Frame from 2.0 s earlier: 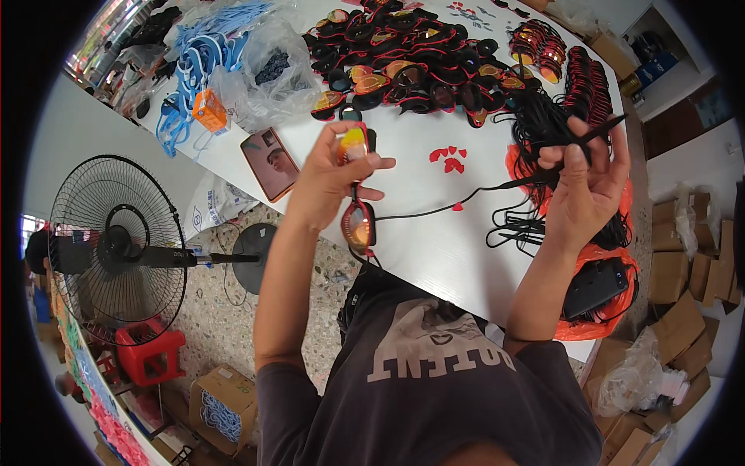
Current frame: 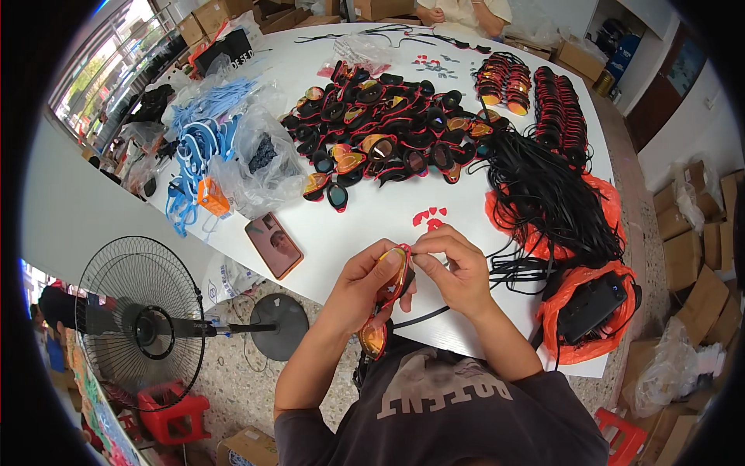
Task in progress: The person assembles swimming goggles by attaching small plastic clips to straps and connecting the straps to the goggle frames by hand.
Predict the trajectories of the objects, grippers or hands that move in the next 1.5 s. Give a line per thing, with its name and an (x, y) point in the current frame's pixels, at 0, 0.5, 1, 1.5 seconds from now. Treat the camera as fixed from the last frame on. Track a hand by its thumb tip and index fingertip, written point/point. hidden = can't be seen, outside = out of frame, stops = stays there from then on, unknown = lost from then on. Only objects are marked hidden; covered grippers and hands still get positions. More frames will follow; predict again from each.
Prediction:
red and black swimming goggles with orange mirrored lenses: (385, 298) (390, 300) (400, 299) (423, 314)
black rubber strap with a red clip: (426, 316) (425, 317) (431, 319) (469, 255)
left hand: (392, 248)/(408, 265) (401, 256)/(412, 271) (418, 256)/(422, 270) (446, 275)/(446, 291)
right hand: (418, 259)/(416, 251) (422, 257)/(419, 246) (432, 242)/(432, 239) (536, 138)/(531, 142)

